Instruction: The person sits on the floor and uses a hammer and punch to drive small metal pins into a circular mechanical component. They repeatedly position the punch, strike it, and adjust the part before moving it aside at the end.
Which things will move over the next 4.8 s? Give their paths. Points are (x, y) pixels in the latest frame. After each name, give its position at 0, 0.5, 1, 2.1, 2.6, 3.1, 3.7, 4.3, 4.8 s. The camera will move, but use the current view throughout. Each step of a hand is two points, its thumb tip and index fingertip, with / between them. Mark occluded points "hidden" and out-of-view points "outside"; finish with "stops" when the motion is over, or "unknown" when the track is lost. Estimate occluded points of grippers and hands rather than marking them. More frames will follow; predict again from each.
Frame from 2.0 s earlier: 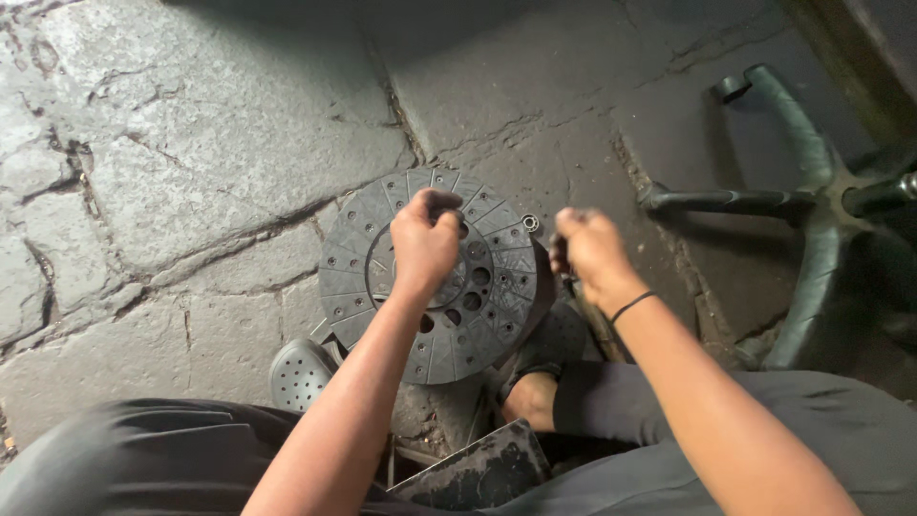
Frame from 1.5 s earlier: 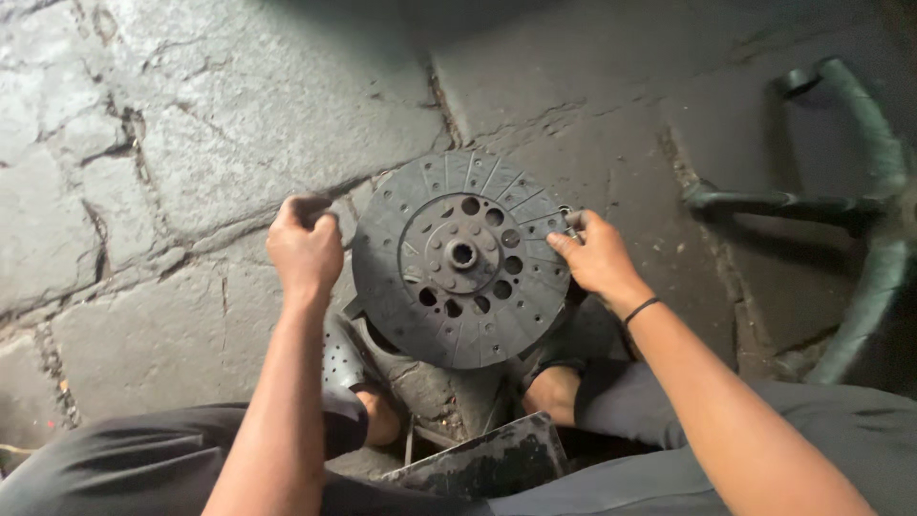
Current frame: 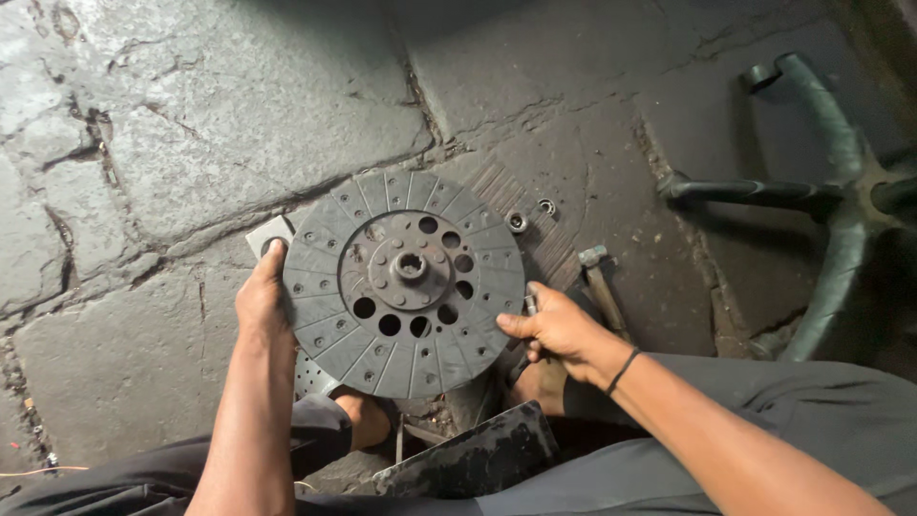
round grey clutch disc: (405, 282) (414, 271) (426, 265) (392, 283) (390, 282) (389, 281) (400, 285) (413, 277) (423, 268)
steel punch: (530, 302) (538, 280) (545, 268) (534, 233) (572, 204) (534, 209) (523, 282) (534, 274) (544, 265)
flat metal block: (271, 238) (278, 252) (295, 250) (261, 268) (255, 268) (256, 269) (267, 271) (280, 267) (290, 259)
thick steel nut: (516, 222) hidden hidden (514, 224) (589, 204) (554, 209) (523, 226) (523, 226) hidden
left hand: (279, 242)/(301, 244) (284, 240)/(299, 242) (309, 245)/(311, 252) (283, 248)/(276, 268) (277, 249)/(271, 268) (278, 247)/(273, 267) (289, 250)/(282, 270) (302, 246)/(298, 260) (311, 243)/(305, 257)
right hand: (499, 320)/(506, 309) (506, 300)/(517, 283) (519, 289)/(539, 259) (513, 247)/(523, 209) (565, 215)/(583, 194) (525, 220)/(545, 197) (498, 290)/(521, 282) (505, 276)/(525, 283) (515, 273)/(535, 273)

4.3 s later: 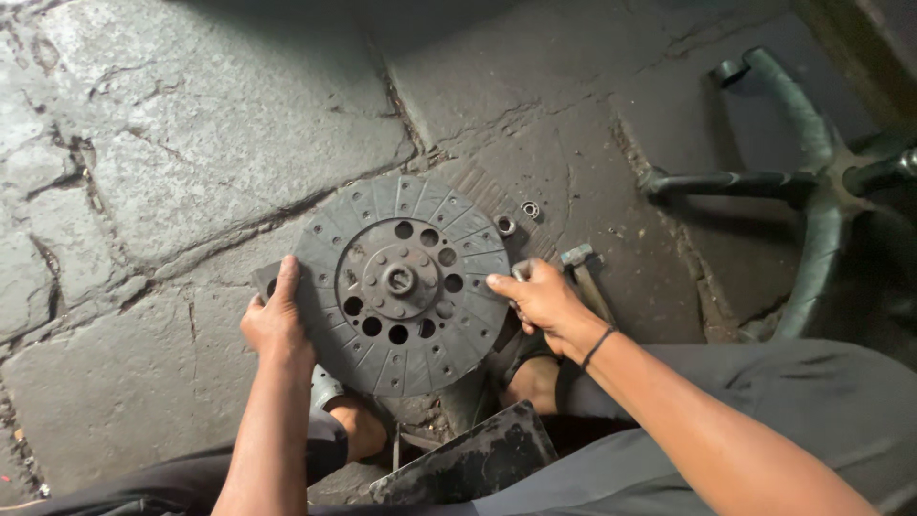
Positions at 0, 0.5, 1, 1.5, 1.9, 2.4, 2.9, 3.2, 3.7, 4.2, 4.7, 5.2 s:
round grey clutch disc: (401, 284) (412, 275) (412, 275) (416, 278) (418, 269) (419, 271) (422, 275) (419, 273) (420, 275) (419, 274) (411, 269) (411, 273)
steel punch: (519, 274) (528, 265) (497, 259) (461, 253) (430, 247) (425, 255) (425, 259) (423, 259) (426, 261) (427, 265) (547, 183) (534, 217)
flat metal block: (269, 281) (281, 272) (281, 273) (279, 275) (291, 283) hidden hidden hidden hidden (320, 336) hidden hidden
left hand: (291, 260)/(288, 273) (300, 256)/(295, 271) (298, 258)/(297, 274) (285, 259)/(300, 267) (301, 294)/(304, 289) (323, 324)/(327, 296) (334, 319)/(326, 309) (323, 321)/(324, 316) (336, 317)/(324, 316) (334, 344)/(323, 307) (254, 263)/(240, 247) (458, 271)/(431, 235)
right hand: (491, 278)/(511, 283) (500, 274)/(520, 273) (419, 280)/(436, 232) (395, 291)/(411, 257) (403, 278)/(426, 247) (402, 285)/(424, 253) (403, 288)/(425, 254) (401, 287)/(423, 255) (403, 289)/(424, 255) (403, 295)/(418, 251) (535, 186)/(535, 177) (523, 231)/(522, 223)

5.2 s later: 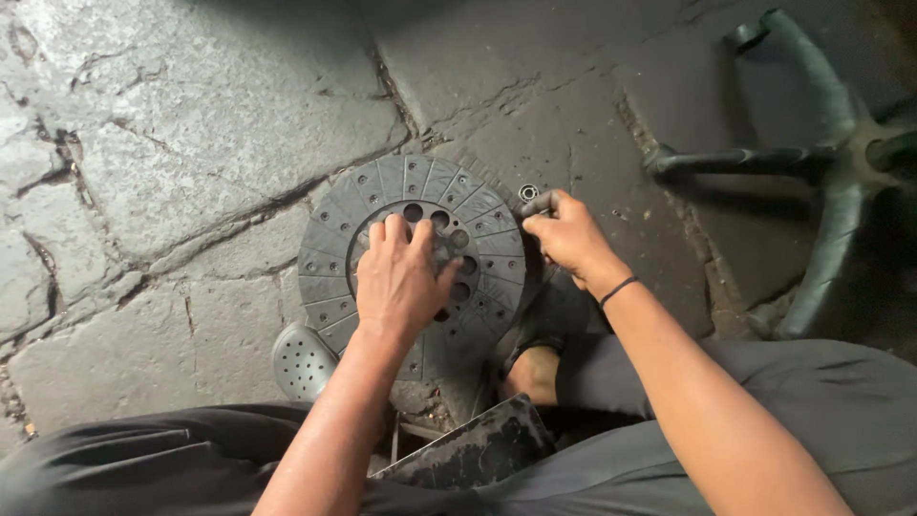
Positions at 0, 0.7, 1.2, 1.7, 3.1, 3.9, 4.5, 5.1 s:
wooden-handled hammer: (580, 285) (580, 285) (580, 285) hidden (580, 281) (609, 261) (604, 216) (586, 272)
steel punch: (537, 205) (510, 202) (514, 199) (508, 205) (481, 214) (495, 223) (506, 223) (504, 224)
left hand: (459, 264)/(430, 228) (436, 254)/(423, 232) (432, 251)/(423, 232) (481, 230)/(474, 208) (503, 224)/(484, 213) (509, 228)/(487, 221) (514, 229)/(489, 224) (516, 231)/(490, 223)
right hand: (526, 220)/(525, 212) (504, 179)/(498, 198) (499, 212)/(499, 201) (522, 186)/(516, 177) (568, 290)/(582, 285) (589, 264)/(607, 252) (579, 243)/(615, 220) (542, 267)/(584, 260)

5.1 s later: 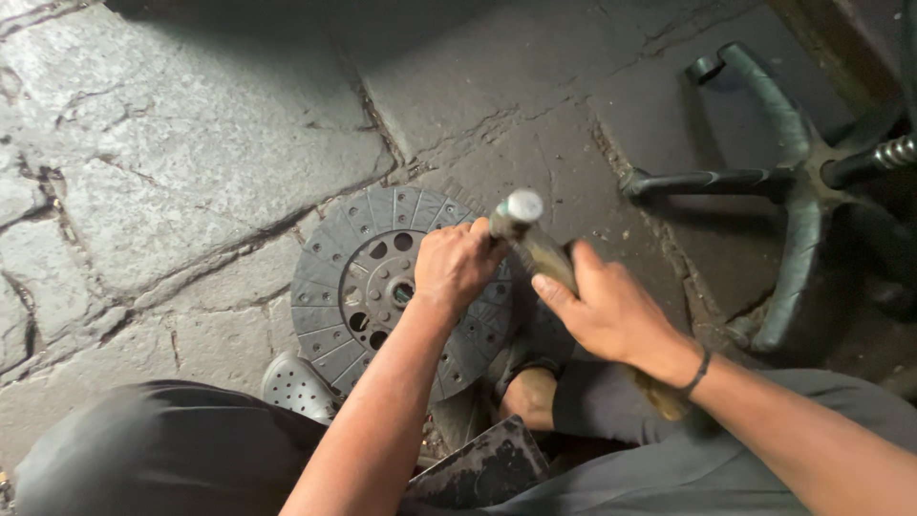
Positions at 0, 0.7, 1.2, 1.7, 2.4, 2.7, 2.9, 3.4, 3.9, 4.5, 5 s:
wooden-handled hammer: (576, 282) (584, 289) (586, 283) (581, 266) (776, 183) (589, 292) (628, 250) (587, 297) (691, 189) (751, 137) (619, 308)
right hand: (534, 279)/(573, 270) (536, 276)/(580, 281) (543, 272)/(577, 261) (542, 265)/(576, 253) (775, 130)/(731, 147) (534, 265)/(568, 258) (573, 236)/(601, 240) (537, 275)/(568, 263) (673, 216)/(655, 153) (729, 185)/(697, 139) (564, 258)/(576, 287)

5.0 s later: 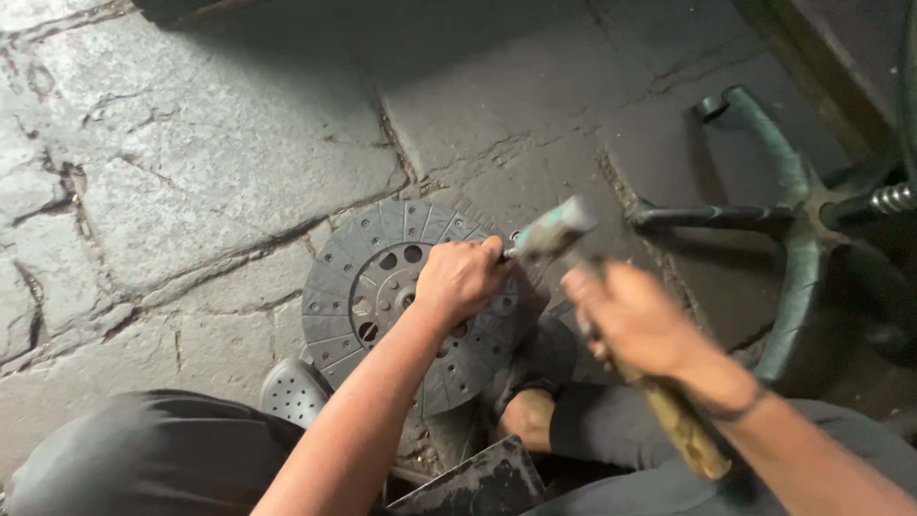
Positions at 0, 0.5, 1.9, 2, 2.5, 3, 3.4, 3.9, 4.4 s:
wooden-handled hammer: (619, 330) (582, 316) (566, 311) (581, 327) (605, 299) (610, 316) (540, 313) stops
steel punch: (507, 255) hidden hidden hidden (501, 258) (410, 222) (314, 227) (209, 256) (261, 306)
left hand: (512, 260)/(488, 257) (512, 261)/(488, 260) (513, 263)/(489, 264) (508, 263)/(489, 263) (516, 261)/(488, 266) (429, 210)/(427, 233) (294, 210)/(323, 199) (193, 253)/(211, 243) (282, 317)/(277, 303)
right hand: (567, 278)/(577, 307) (540, 285)/(558, 275) (530, 275)/(558, 267) (539, 293)/(569, 304) (571, 274)/(590, 291) (601, 325)/(607, 303) (535, 229)/(542, 230) (523, 217)/(504, 199) (514, 232)/(522, 226)

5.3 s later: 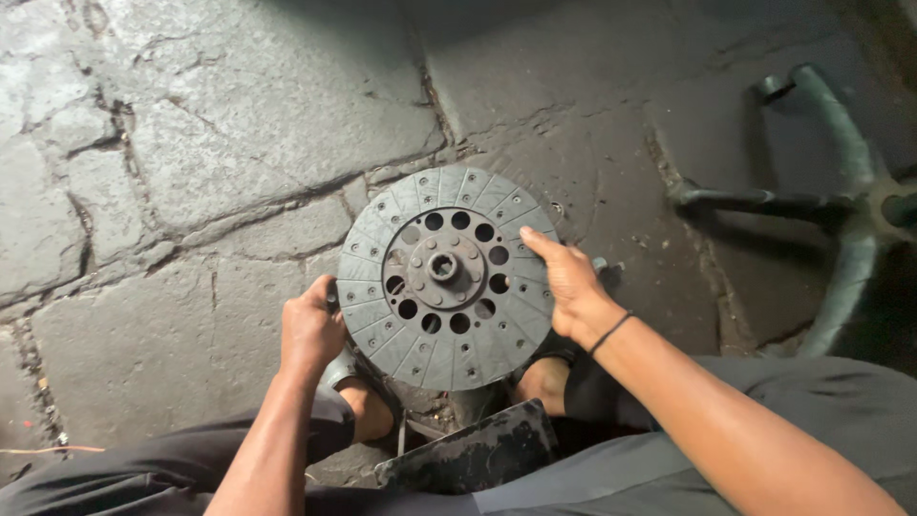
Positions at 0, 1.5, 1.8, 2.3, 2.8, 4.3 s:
steel punch: (331, 300) (342, 315) hidden hidden hidden (317, 274)
left hand: (350, 302)/(343, 286) (347, 313)/(341, 308) (352, 309)/(344, 305) (356, 305)/(344, 305) (354, 313)/(345, 305) (335, 255)/(328, 271)
right hand: (526, 235)/(515, 242) (561, 238)/(532, 250) (556, 248)/(533, 261) (520, 262)/(535, 285) (517, 276)/(566, 283) (534, 207)/(525, 210)

